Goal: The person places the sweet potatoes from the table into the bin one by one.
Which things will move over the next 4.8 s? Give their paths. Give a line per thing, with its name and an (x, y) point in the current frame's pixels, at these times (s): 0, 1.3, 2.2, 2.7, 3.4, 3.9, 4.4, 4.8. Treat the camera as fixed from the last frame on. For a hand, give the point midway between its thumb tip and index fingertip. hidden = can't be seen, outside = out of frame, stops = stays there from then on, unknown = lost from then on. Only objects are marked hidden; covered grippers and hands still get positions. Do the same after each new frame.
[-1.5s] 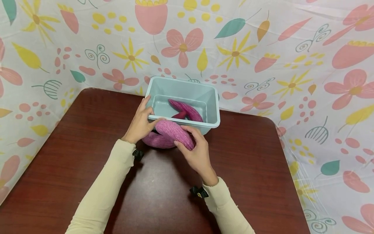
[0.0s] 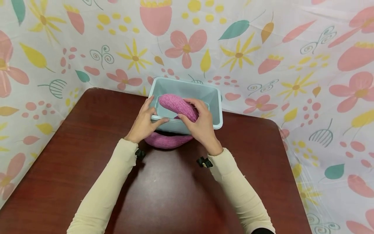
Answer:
purple sweet potato: (179, 105) (174, 81) (171, 109) stops
right hand: (187, 107) (186, 84) (180, 83) (183, 85) (184, 102) (180, 116) (172, 132) (168, 138)

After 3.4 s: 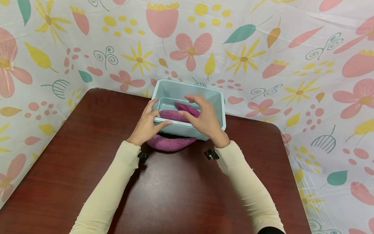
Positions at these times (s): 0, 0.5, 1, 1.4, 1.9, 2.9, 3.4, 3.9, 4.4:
right hand: (188, 105) (184, 119) (175, 135) (171, 141) (168, 140) (164, 141) (163, 140) (164, 141) (167, 144)

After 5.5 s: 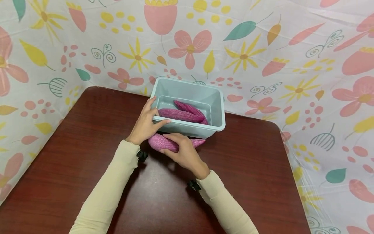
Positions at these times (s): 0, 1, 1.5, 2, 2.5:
curved purple sweet potato with pointed tip: (174, 144) (184, 141) (186, 131) (186, 118) (187, 102)
right hand: (168, 143) (178, 141) (181, 131) (180, 118) (182, 102)

